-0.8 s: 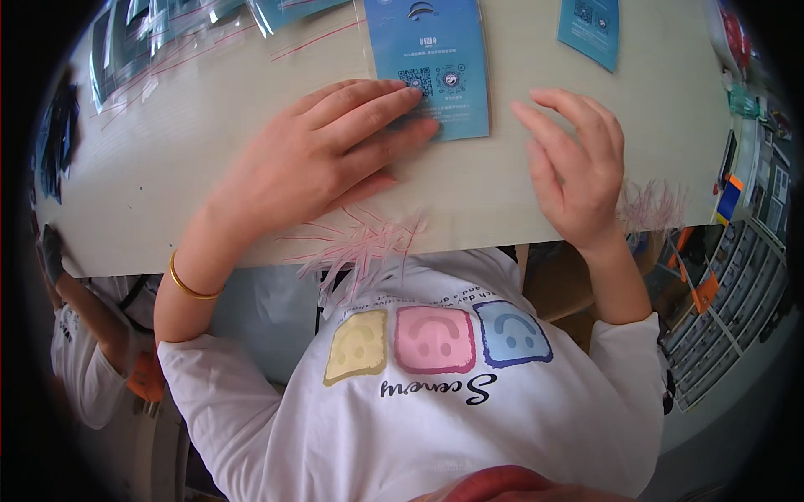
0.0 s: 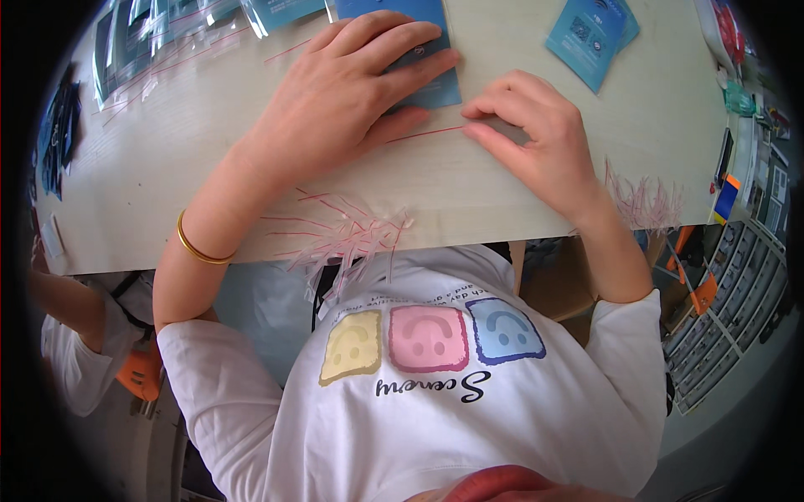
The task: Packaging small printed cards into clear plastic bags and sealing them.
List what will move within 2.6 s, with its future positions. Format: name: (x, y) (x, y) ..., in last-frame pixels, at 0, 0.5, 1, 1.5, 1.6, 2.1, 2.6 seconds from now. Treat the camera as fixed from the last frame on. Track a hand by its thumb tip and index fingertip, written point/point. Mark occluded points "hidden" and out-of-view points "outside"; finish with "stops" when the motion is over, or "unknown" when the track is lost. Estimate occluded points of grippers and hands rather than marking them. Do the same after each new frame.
thin clear peel-off strip with red line: (425, 133) (399, 256) hidden hidden hidden hidden hidden
right hand: (474, 129)/(477, 114) (437, 240)/(440, 241) (469, 136)/(466, 122) (471, 142)/(477, 123) (471, 137)/(478, 119) (477, 120)/(488, 118) (477, 124)/(492, 120)

